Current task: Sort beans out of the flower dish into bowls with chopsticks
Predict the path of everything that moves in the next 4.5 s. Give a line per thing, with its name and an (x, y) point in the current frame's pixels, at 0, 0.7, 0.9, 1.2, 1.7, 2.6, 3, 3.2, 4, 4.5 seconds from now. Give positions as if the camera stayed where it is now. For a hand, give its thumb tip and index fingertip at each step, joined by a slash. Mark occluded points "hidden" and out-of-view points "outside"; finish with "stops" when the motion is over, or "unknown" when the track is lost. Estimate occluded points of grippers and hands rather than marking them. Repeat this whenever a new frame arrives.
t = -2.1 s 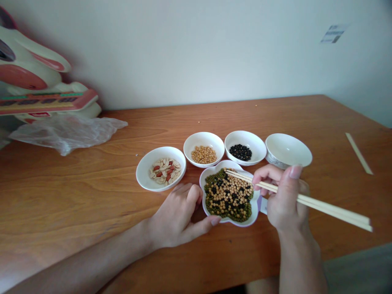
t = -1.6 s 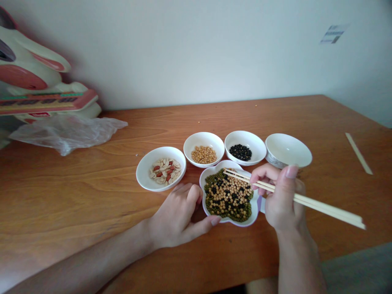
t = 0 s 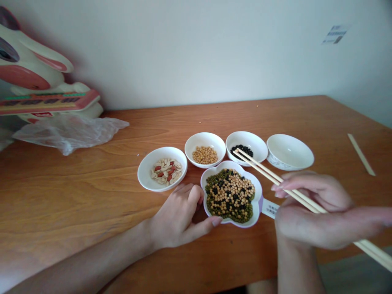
pair of wooden chopsticks: hidden (308, 202) (293, 201) (293, 199) (291, 200) (303, 209) (304, 204) (313, 204) (294, 197) (291, 197)

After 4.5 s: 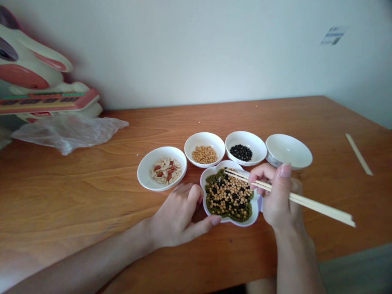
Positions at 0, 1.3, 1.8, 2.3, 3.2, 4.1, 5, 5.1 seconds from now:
pair of wooden chopsticks: (290, 196) (295, 197) (301, 198) (297, 198) (292, 199) (289, 199) (293, 198) (294, 199)
right hand: (287, 167)/(250, 186) (293, 167)/(253, 188) (304, 169)/(256, 189) unknown

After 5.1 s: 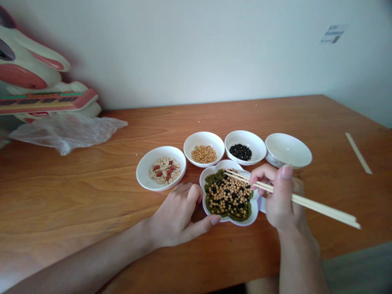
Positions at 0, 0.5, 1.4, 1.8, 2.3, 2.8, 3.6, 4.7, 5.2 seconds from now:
pair of wooden chopsticks: (292, 198) (295, 198) (313, 194) (303, 201) (291, 196) (291, 197) (293, 198) (291, 197) (290, 196)
right hand: (285, 169)/(251, 189) (290, 168)/(252, 189) (365, 176)/(283, 178) (309, 173)/(256, 191) (290, 169)/(250, 190) (290, 168)/(250, 190) (292, 170)/(251, 190) (287, 168)/(250, 191) (283, 168)/(248, 190)

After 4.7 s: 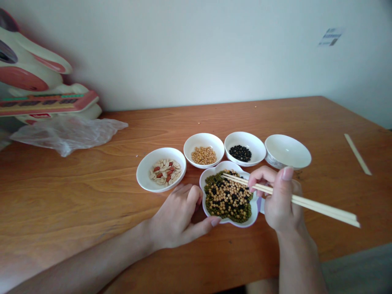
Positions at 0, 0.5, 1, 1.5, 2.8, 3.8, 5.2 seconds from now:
pair of wooden chopsticks: (291, 198) (290, 197) (308, 205) (312, 197) (273, 197) (285, 200) (285, 200)
right hand: (287, 170)/(250, 192) (283, 169)/(248, 192) (325, 179)/(261, 190) (362, 175)/(277, 182) (267, 169)/(237, 198) (286, 174)/(244, 199) (281, 171)/(246, 198)

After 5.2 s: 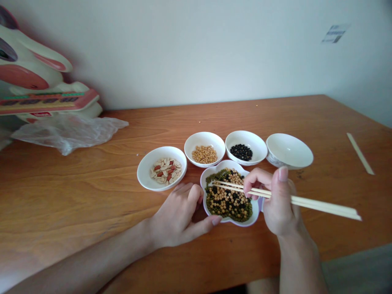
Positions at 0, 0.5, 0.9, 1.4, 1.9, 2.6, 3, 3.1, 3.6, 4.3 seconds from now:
pair of wooden chopsticks: (287, 199) (284, 198) (297, 202) (301, 203) (305, 200) (284, 196) (303, 204) (305, 204) (311, 202) (305, 201)
right hand: (283, 171)/(248, 198) (277, 169)/(245, 198) (303, 172)/(252, 197) (354, 180)/(263, 179) (318, 169)/(258, 192) (281, 169)/(247, 196) (312, 173)/(253, 194) (331, 176)/(258, 191) (318, 175)/(263, 194) (301, 171)/(259, 195)

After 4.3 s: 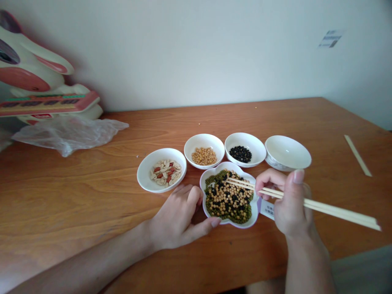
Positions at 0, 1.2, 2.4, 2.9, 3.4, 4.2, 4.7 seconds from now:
pair of wooden chopsticks: (303, 203) (319, 195) (320, 210) (314, 211) (317, 215) (326, 221) (347, 176)
left hand: (217, 219)/(202, 208) (217, 220)/(202, 208) (211, 216)/(205, 223) (212, 219)/(205, 203) (209, 216)/(204, 219) (207, 215)/(201, 228) (209, 215)/(205, 229)
right hand: (299, 173)/(258, 196) (365, 173)/(274, 182) (333, 190)/(312, 207) (311, 194)/(295, 182) (313, 196)/(295, 184) (333, 198)/(311, 216) (357, 144)/(300, 174)

